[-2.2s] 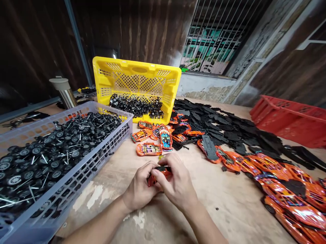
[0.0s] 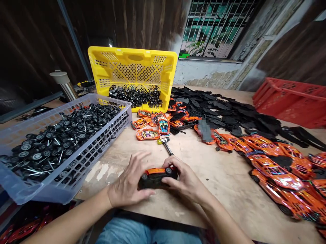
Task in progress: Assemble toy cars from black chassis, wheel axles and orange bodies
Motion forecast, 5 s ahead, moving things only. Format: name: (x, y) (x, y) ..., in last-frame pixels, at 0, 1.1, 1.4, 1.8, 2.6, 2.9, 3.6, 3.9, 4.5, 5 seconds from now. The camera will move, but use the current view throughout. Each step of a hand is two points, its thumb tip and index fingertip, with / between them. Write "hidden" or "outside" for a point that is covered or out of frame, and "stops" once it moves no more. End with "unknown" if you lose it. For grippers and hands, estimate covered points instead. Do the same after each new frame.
orange toy car: (157, 177) (159, 170) (159, 167) (155, 173) (163, 171) (152, 167) (145, 174) (149, 170) stops
yellow-tipped mallet: (169, 150) (169, 150) (169, 150) (169, 150) (169, 150) (169, 150) (180, 206) (184, 199) (193, 172) (187, 178)
left hand: (152, 187)/(158, 167) (153, 175)/(158, 165) (156, 176)/(154, 163) (164, 180)/(161, 182) (159, 183)/(163, 177) (150, 179)/(158, 157) (144, 167)/(140, 174) (149, 168)/(146, 172) (151, 167)/(146, 172) (152, 166)/(146, 172)
right hand: (163, 178)/(163, 167) (162, 174)/(161, 167) (165, 176)/(166, 166) (141, 162)/(152, 164) (154, 186)/(162, 174) (152, 177)/(151, 164) (203, 234)/(189, 202) (200, 227)/(189, 197) (196, 202)/(191, 177) (190, 213)/(184, 185)

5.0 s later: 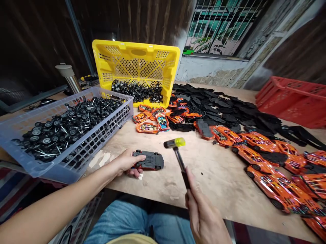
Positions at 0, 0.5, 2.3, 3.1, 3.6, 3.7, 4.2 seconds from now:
orange toy car: (148, 161) (162, 159) (270, 160) stops
yellow-tipped mallet: (182, 168) (178, 156) (178, 150) stops
black car chassis: hidden hidden hidden (137, 134) (138, 129) (140, 129) (136, 128)
left hand: (150, 156)/(145, 161) (156, 157)/(154, 158) (148, 136)/(146, 123) (137, 126)/(142, 128) (138, 123)/(141, 125) (139, 123)/(142, 126) (132, 121)/(136, 122)
right hand: (182, 196)/(178, 171) (172, 168)/(177, 154) (213, 138)/(212, 133) (151, 127)/(142, 125) (151, 101)/(154, 99) unknown

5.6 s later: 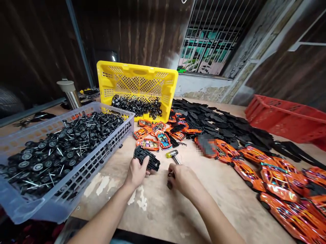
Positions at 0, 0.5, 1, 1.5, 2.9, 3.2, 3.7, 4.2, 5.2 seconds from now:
black car chassis: (147, 159) (147, 160) (147, 160) (150, 163) (138, 161) (140, 165) (144, 169) (138, 160) (148, 165)
orange car body: (148, 144) (148, 144) (148, 144) (148, 144) (148, 144) (148, 144) (148, 144) (159, 140) (152, 168)
small black gearbox: (171, 175) (155, 164) (155, 164) (160, 167) (141, 168) (142, 175) (144, 179) (141, 169) hidden
axle with black wheels: hidden hidden hidden hidden (101, 119) (136, 150) (143, 154) (135, 149) hidden
axle with black wheels: hidden hidden hidden hidden (142, 171) (142, 176) (144, 182) (141, 172) hidden
left hand: (151, 157)/(149, 163) (148, 156)/(148, 167) (149, 157)/(149, 157) (155, 162)/(152, 154) (137, 148)/(142, 151) (126, 146)/(147, 148) (139, 148)/(152, 155) (128, 145)/(139, 142) (144, 157)/(146, 148)
right hand: (171, 173)/(169, 171) (156, 165)/(156, 163) (156, 165)/(156, 161) (156, 166)/(158, 155) (98, 119)/(103, 119) (136, 142)/(147, 148) (148, 149)/(151, 156) (159, 146)/(159, 149) (152, 165)/(150, 153)

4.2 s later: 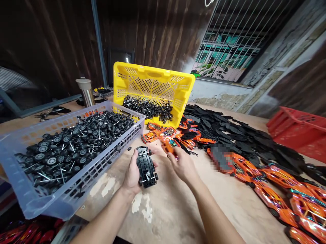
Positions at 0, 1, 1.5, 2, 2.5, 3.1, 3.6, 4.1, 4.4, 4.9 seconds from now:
black car chassis: (146, 167) (156, 174) (155, 172) (160, 177) (168, 185) (169, 187) (172, 191) (170, 187) (168, 186) (171, 190)
orange car body: (169, 147) (162, 177) (161, 175) (164, 176) (166, 185) (167, 187) (169, 190) (167, 187) (165, 185) (167, 190)
left hand: (138, 149)/(148, 147) (153, 164)/(155, 154) (152, 164)/(156, 154) (162, 166)/(165, 164) (169, 174)/(173, 169) (173, 184)/(173, 174) (171, 180)/(174, 176) (171, 178)/(176, 171) (170, 179)/(173, 175) (175, 190)/(180, 188)
right hand: (169, 154)/(168, 157) (161, 174)/(159, 160) (157, 178)/(160, 161) (159, 178)/(171, 157) (171, 175)/(170, 171) (174, 177)/(174, 176) (170, 178)/(173, 173) (172, 176)/(173, 169) (171, 181)/(173, 176) (173, 171)/(177, 185)

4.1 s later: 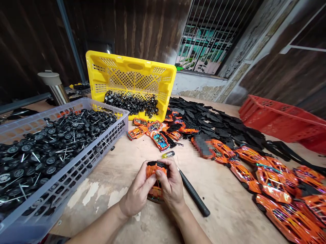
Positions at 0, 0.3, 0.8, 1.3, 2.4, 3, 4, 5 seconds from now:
black car chassis: (155, 182) (153, 181) (156, 185) (164, 179) (165, 198) (167, 199) (182, 223) (170, 206)
orange car body: (155, 180) (153, 179) (156, 185) (163, 184) (165, 207) (167, 205) (181, 224) (170, 213)
axle with black wheels: hidden hidden hidden (162, 178) (154, 197) (153, 195) hidden hidden
left hand: (156, 173)/(161, 164) (155, 174)/(158, 169) (161, 183)/(165, 181) (164, 187)/(166, 182) (165, 215)/(165, 196) (163, 203)/(163, 192) (183, 223)/(189, 220) (171, 215)/(171, 201)
right hand: (157, 170)/(158, 163) (156, 176)/(158, 170) (156, 166)/(161, 179) (168, 180)/(171, 177) (172, 196)/(172, 197) (171, 211)/(170, 192) (185, 194)/(191, 213) (176, 217)/(176, 207)

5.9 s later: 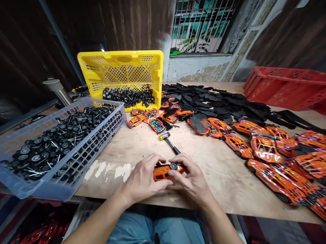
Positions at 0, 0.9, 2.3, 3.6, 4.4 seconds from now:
black car chassis: (168, 167) (167, 170) (158, 170) (152, 168) (139, 187)
orange car body: (167, 172) (167, 175) (159, 166) (152, 171) (139, 181)
axle with black wheels: hidden (155, 168) hidden hidden (123, 186)
axle with black wheels: hidden (180, 171) hidden hidden (153, 184)
left hand: (166, 178)/(166, 164) (165, 170)/(166, 172) (157, 170)/(162, 167) (154, 176)/(156, 166) (132, 188)/(136, 175)
right hand: (169, 171)/(170, 164) (170, 171)/(168, 168) (164, 171)/(161, 166) (150, 177)/(150, 168) (151, 188)/(146, 178)

